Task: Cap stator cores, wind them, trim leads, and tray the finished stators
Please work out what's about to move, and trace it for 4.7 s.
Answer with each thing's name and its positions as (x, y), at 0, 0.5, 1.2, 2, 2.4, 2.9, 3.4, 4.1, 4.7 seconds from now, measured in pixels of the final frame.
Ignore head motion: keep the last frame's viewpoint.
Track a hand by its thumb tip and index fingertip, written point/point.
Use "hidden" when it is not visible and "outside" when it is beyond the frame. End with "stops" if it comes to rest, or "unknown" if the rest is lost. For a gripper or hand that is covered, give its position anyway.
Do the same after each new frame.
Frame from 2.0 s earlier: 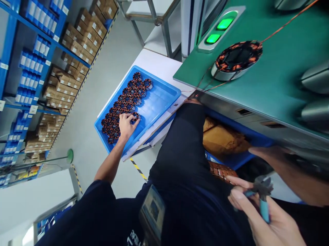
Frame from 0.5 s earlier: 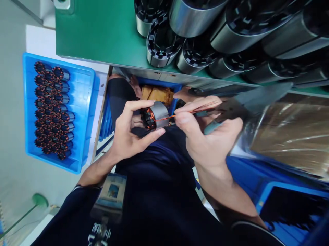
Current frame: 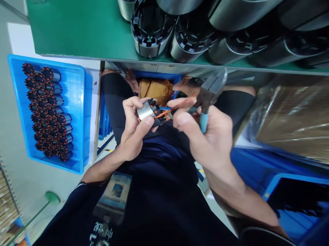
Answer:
copper-wound stator: (148, 113) (145, 112) (151, 117) (156, 122) (152, 120) (149, 120) (153, 124) (155, 123) (157, 123)
teal-handled wire cutters: (207, 100) (175, 134) (165, 112) (181, 124) (197, 113) (189, 129) (181, 136) (179, 132) (181, 128)
right hand: (174, 113)/(169, 114) (172, 136)/(158, 125) (160, 116)/(155, 115) (158, 138)/(164, 133) (161, 132)/(160, 121) (181, 132)/(171, 118) (177, 136)/(162, 123) (175, 133)/(161, 119) (178, 129)/(163, 109)

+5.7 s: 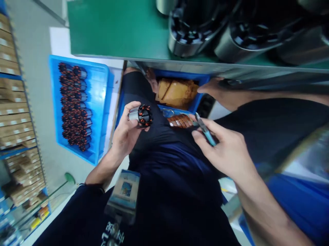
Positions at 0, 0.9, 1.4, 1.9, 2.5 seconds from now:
copper-wound stator: (141, 115) (87, 108) stops
teal-handled wire cutters: (204, 128) (163, 142) outside (95, 10) outside
left hand: (135, 117)/(138, 104) (93, 108)/(90, 101) (112, 121)/(108, 114) (98, 126)/(104, 122) (115, 133)/(112, 128)
right hand: (194, 131)/(189, 117) (166, 150)/(165, 125) (104, 44)/(105, 6) (95, 34)/(98, 6) (91, 48)/(92, 30)

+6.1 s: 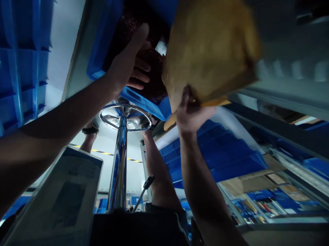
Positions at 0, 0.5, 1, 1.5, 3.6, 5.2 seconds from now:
brown paper sheets: (208, 55) (218, 60) (234, 71) (238, 78) outside outside
white paper label: (161, 48) (161, 48) (153, 30) (163, 14) (219, 57) hidden
left hand: (134, 36)/(145, 54) (146, 52)/(149, 47) (147, 44)/(156, 33) (148, 41)/(158, 30) (182, 75)/(160, 81) outside
right hand: (186, 88)/(183, 88) (186, 104)/(179, 109) (187, 125)/(179, 124) (193, 125)/(181, 129) (287, 104)/(282, 118) outside

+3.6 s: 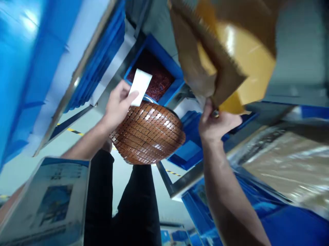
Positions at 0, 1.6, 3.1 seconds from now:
brown paper sheets: (224, 58) (284, 174) outside
white paper label: (140, 87) outside hidden
left hand: (139, 92)/(127, 97) outside/(324, 165) (292, 152)/(289, 143)
right hand: (202, 101)/(203, 110) outside outside

